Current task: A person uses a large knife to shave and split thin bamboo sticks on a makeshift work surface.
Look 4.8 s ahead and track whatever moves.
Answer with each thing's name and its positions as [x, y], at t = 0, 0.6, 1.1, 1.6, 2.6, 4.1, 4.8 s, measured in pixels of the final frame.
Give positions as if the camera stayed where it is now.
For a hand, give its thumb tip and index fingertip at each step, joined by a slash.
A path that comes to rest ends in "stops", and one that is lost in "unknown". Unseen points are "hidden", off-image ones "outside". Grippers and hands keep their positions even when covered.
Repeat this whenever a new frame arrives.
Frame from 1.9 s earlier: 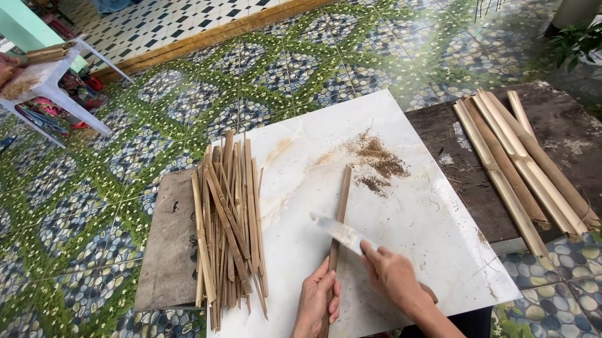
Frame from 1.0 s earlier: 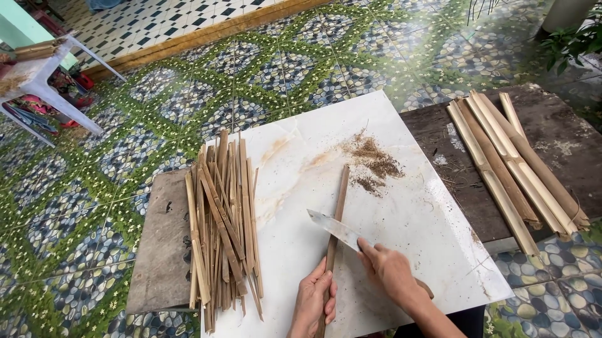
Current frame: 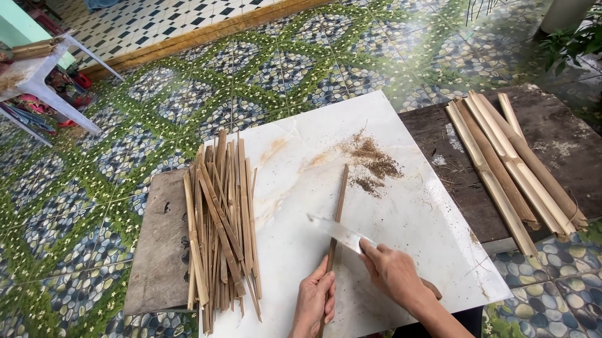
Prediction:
large steel knife with wooden handle: [354, 240] [350, 260] [347, 263] [347, 259] [346, 255] [345, 242] [341, 253]
left hand: [333, 274]/[327, 256] [336, 275]/[341, 273] [336, 275]/[341, 260] [338, 274]/[340, 276] [331, 271]/[338, 263] [328, 267]/[333, 249] [323, 263]/[330, 266]
right hand: [362, 255]/[362, 245] [361, 276]/[359, 262] [358, 280]/[357, 265] [359, 274]/[358, 261] [358, 270]/[356, 262] [353, 254]/[352, 246] [346, 268]/[347, 251]

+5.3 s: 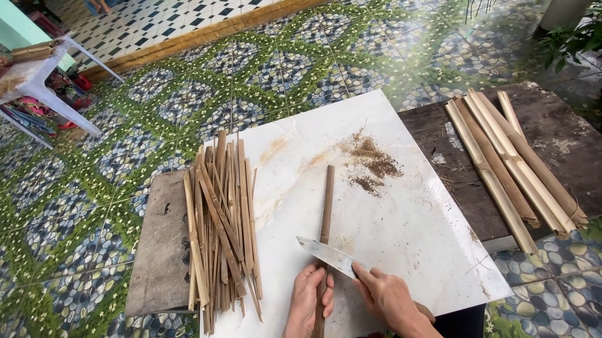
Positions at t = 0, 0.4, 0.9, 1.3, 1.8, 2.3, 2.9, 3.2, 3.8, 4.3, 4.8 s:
large steel knife with wooden handle: [345, 264] [343, 250] [339, 293] [338, 292] [346, 285] [349, 271] [342, 257] [345, 241] [346, 246] [346, 254] [345, 257]
thin brown bamboo strip: [323, 259] [330, 260] [334, 265] [339, 265] [336, 263] [329, 263] [323, 260] stops
left hand: [324, 268]/[328, 275] [330, 278]/[337, 275] [329, 288]/[341, 296] [332, 295]/[345, 292] [336, 283]/[346, 285] [331, 269]/[337, 277] [325, 264]/[333, 259] [330, 265]/[334, 248] [328, 266]/[339, 255] [328, 266]/[338, 265] [328, 266]/[336, 269]
right hand: [355, 281]/[354, 265] [353, 269]/[355, 242] [349, 315]/[342, 265] [349, 317]/[343, 265] [342, 310]/[352, 268] [368, 295]/[358, 271] [365, 276]/[348, 255] [360, 262]/[352, 240] [356, 264]/[352, 245] [359, 272]/[356, 252] [357, 276]/[353, 256]

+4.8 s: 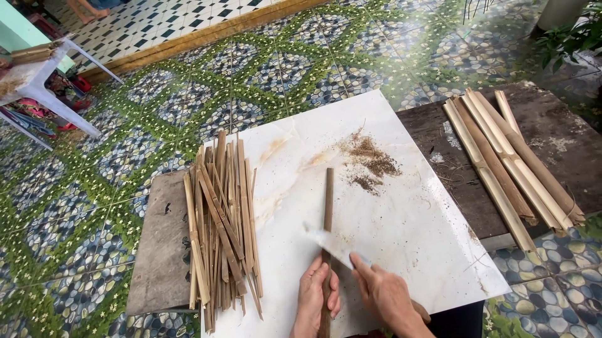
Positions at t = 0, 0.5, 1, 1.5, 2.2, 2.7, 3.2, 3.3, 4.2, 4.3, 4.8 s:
thin brown bamboo strip: [326, 257] [327, 257] [327, 257] [326, 257] [329, 258] [331, 259] [326, 259] [329, 259] [322, 273] [323, 273] [320, 279]
left hand: [328, 264]/[336, 267] [328, 264]/[338, 264] [327, 263]/[337, 257] [328, 263]/[330, 273] [331, 264]/[339, 264] [331, 264]/[341, 261] [327, 262]/[336, 256] [330, 261]/[338, 262] [319, 295]/[330, 284] [319, 296]/[331, 286] [314, 303]/[324, 290]

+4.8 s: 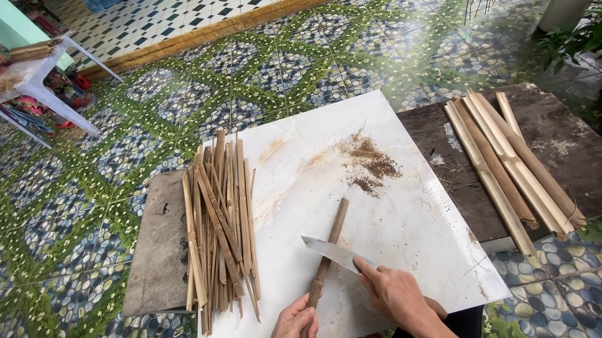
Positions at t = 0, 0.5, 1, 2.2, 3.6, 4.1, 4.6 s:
large steel knife with wooden handle: [349, 260] [349, 255] [355, 236] [372, 252] [418, 236] [384, 213] [335, 290]
thin brown bamboo strip: [318, 282] [318, 286] [317, 287] [295, 265] [357, 306] [343, 275] [338, 265]
left hand: [312, 306]/[322, 293] [308, 319]/[318, 303] [309, 320]/[313, 299] [310, 286]/[310, 281] [297, 314]/[342, 310] [337, 312]/[349, 286] [334, 278]/[346, 289]
right hand: [360, 276]/[356, 260] [361, 269]/[357, 254] [366, 250]/[362, 237] [353, 286]/[361, 282] [429, 271]/[401, 238] [401, 244]/[398, 214] [343, 311]/[343, 264]

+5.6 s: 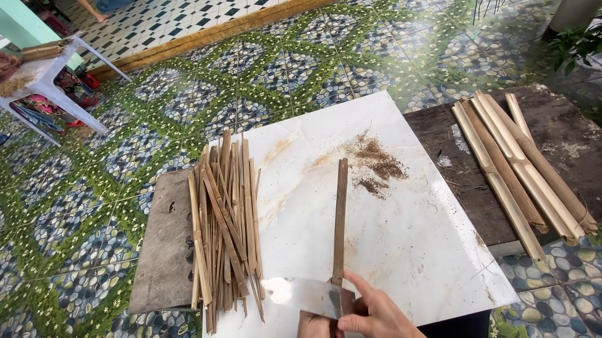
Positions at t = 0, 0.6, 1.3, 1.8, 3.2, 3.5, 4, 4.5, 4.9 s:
large steel knife with wooden handle: [326, 300] [326, 294] [338, 293] [339, 312] [329, 287] [335, 270] [339, 298] [331, 284] [325, 280]
thin brown bamboo strip: [338, 272] [338, 272] [336, 269] [338, 269] [330, 267] [332, 266] [332, 266] [328, 263] [325, 262]
left hand: [337, 299]/[351, 306] [339, 307]/[343, 323] [336, 299]/[351, 297] [334, 306]/[336, 311] [330, 297]/[341, 291] [334, 294]/[339, 278] [337, 299]/[345, 303] [334, 297]/[342, 285] [333, 293]/[339, 280]
right hand: [338, 319]/[335, 269] [332, 314]/[329, 285] [343, 322]/[346, 268] [355, 327]/[359, 320] [335, 309]/[342, 316] [340, 305]/[345, 303] [354, 325]/[367, 320] [342, 309]/[358, 311] [336, 304]/[353, 310]

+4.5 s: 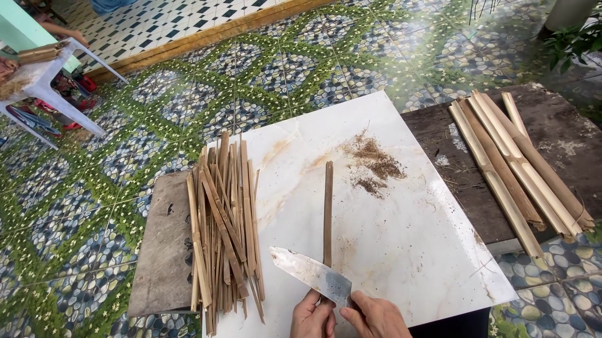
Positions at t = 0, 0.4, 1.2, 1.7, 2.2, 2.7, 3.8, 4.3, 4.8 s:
large steel knife with wooden handle: [330, 284] [325, 280] [333, 281] [332, 282] [340, 257] [340, 282] [335, 240] [340, 259] [340, 263]
left hand: [334, 297]/[342, 285] [332, 293]/[338, 279] [334, 294]/[338, 288] [330, 294]/[339, 294] [334, 300]/[330, 273] [330, 287]/[335, 299] [331, 272]/[336, 279] [327, 266]/[332, 278] [326, 264]/[332, 272]
right hand: [342, 309]/[358, 310] [335, 304]/[352, 309] [343, 303]/[358, 306] [343, 305]/[356, 307] [348, 280]/[359, 286] [352, 304]/[364, 305] [338, 256]/[350, 263] [347, 275]/[360, 281] [348, 280]/[361, 286]

